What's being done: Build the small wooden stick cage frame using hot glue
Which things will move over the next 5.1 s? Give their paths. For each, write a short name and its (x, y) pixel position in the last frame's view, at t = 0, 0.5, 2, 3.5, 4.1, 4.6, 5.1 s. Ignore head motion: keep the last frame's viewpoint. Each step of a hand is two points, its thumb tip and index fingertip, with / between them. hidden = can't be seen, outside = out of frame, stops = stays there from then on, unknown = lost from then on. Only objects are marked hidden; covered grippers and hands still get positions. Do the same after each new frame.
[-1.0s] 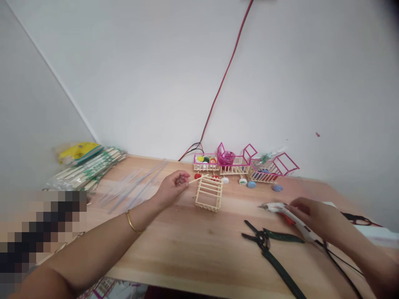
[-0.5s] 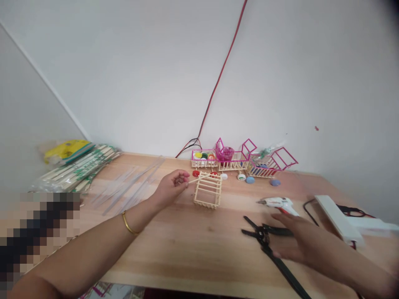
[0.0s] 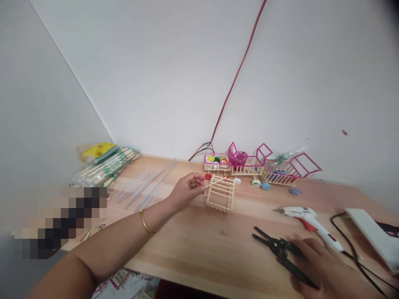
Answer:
dark green pruning shears: (281, 251) (244, 208) (223, 218) (266, 227) (274, 239) stops
long wooden stick: (211, 184) (214, 186) (208, 215) hidden (176, 185) stops
short wooden stick: hidden hidden hidden (196, 179) (221, 194) stops
left hand: (209, 188)/(204, 181) (211, 191)/(208, 182) (213, 221)/(227, 192) (194, 193)/(199, 188) (210, 194)/(211, 196) stops
right hand: (300, 274)/(285, 244) (247, 225)/(244, 200) (238, 236)/(223, 210) (265, 233)/(269, 219) (231, 204)/(225, 193) (232, 199)/(229, 201) (233, 202)/(230, 205)

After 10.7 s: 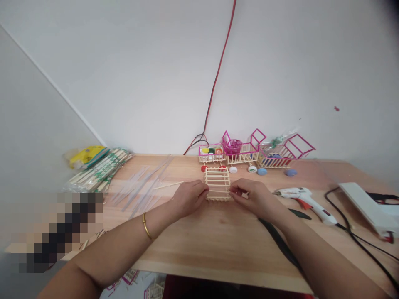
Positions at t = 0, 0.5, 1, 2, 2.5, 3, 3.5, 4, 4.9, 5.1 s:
white hot glue gun: (306, 199) (306, 199) (306, 199) (303, 196) (308, 194) (279, 175) (272, 187) (270, 188) (266, 191) (266, 191)
short wooden stick: (218, 191) (218, 191) (219, 191) (211, 181) (200, 174) (201, 172) (202, 172) (205, 177) stops
left hand: (207, 192)/(208, 193) (207, 192)/(209, 193) (211, 192)/(209, 194) (202, 184)/(204, 186) (196, 178)/(197, 179) (197, 177)/(200, 176) (204, 180)/(202, 181) (205, 184)/(206, 184) stops
right hand: (235, 193)/(233, 196) (234, 192)/(233, 196) (233, 191)/(231, 195) (300, 198)/(310, 199) (300, 194)/(320, 205) (261, 181)/(260, 181) (257, 194)/(254, 193) unknown

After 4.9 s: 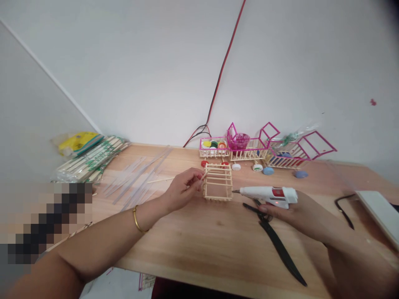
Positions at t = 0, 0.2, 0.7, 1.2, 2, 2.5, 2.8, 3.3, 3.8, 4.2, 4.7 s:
white hot glue gun: (273, 196) (273, 196) (265, 196) (238, 194) (276, 181) (291, 198) (300, 204) stops
short wooden stick: (203, 175) (203, 175) (203, 176) (203, 175) (206, 177) (214, 185) (218, 191) (214, 184) (214, 188) stops
left hand: (203, 182)/(205, 182) (203, 182)/(204, 183) (202, 180)/(205, 180) (202, 181)/(205, 181) (200, 180)/(203, 180) (206, 189)/(207, 188) (208, 194)/(210, 191) (200, 183)/(203, 183) (200, 188)/(204, 188) (202, 190)/(205, 190) (202, 188)/(205, 191)
right hand: (258, 204)/(250, 194) (258, 205)/(251, 196) (247, 201)/(253, 205) (228, 203)/(230, 202) (268, 192)/(275, 186) (296, 202)/(296, 193) (234, 191)/(229, 189) (225, 188)/(223, 191) (227, 189)/(225, 195) (225, 190)/(225, 195) (231, 192)/(228, 190)

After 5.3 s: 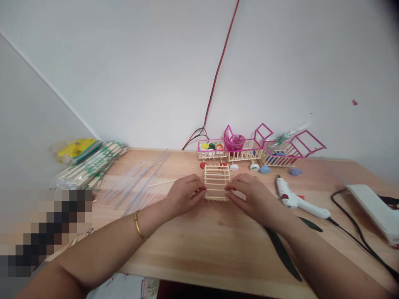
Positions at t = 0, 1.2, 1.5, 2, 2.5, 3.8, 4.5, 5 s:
small wooden stick cage frame: (217, 183) (217, 183) (218, 183) (216, 184) (215, 170) (217, 181) (219, 185) (221, 186)
short wooden stick: (216, 190) (219, 190) (218, 189) (217, 191) (215, 162) hidden hidden hidden
left hand: (205, 190)/(206, 191) (205, 191)/(208, 191) (206, 189)/(207, 180) (207, 185)/(204, 179) (197, 175)/(198, 176) (207, 199)/(210, 167) (207, 204)/(212, 170) (209, 202)/(211, 171)
right hand: (228, 193)/(226, 192) (239, 189)/(237, 192) (238, 189)/(234, 185) (231, 196)/(224, 185) (232, 191)/(225, 174) (237, 193)/(231, 171) (237, 190)/(232, 172) (236, 187)/(231, 170)

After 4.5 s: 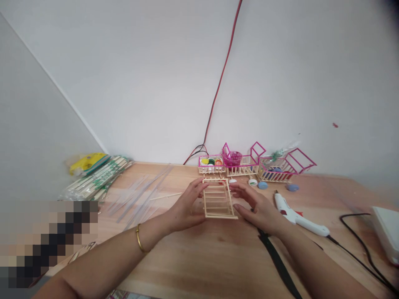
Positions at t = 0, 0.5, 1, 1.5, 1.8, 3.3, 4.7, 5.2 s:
small wooden stick cage frame: (219, 199) (220, 200) (221, 202) (222, 204) (221, 203) (221, 207) (221, 205) (226, 195)
left hand: (207, 218)/(211, 185) (209, 216)/(211, 185) (211, 221)/(212, 186) (211, 222)/(213, 188) (213, 226)/(212, 185) (211, 227)/(211, 186) (211, 226)/(213, 199) (206, 208)/(211, 189)
right hand: (236, 204)/(230, 186) (234, 202)/(230, 185) (234, 200)/(231, 185) (234, 198)/(230, 189) (236, 196)/(231, 189) (237, 201)/(228, 198) (234, 200)/(227, 199) (235, 200)/(228, 194)

